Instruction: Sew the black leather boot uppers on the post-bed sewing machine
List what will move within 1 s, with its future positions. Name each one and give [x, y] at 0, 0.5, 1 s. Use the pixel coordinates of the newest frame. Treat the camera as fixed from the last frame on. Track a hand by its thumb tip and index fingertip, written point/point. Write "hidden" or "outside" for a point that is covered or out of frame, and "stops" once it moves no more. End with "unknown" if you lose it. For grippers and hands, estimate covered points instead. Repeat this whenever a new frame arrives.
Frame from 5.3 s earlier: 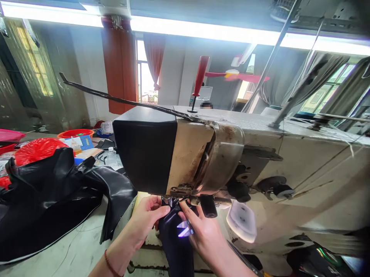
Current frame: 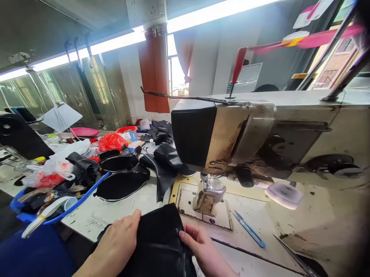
black leather boot upper: [155, 245] [159, 252] [159, 252]
left hand: [128, 223]/[138, 226] [127, 231]/[140, 229] [126, 234]/[139, 233]
right hand: [178, 230]/[173, 241] [181, 238]/[176, 250] [185, 239]/[178, 251]

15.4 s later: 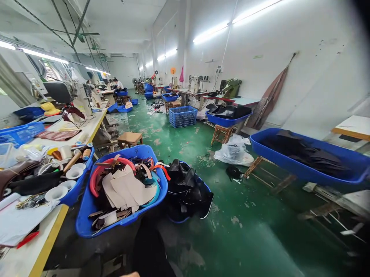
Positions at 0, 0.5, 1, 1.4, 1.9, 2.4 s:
thin white marking pen: hidden hidden [191, 211] [194, 183] [182, 184] [183, 184]

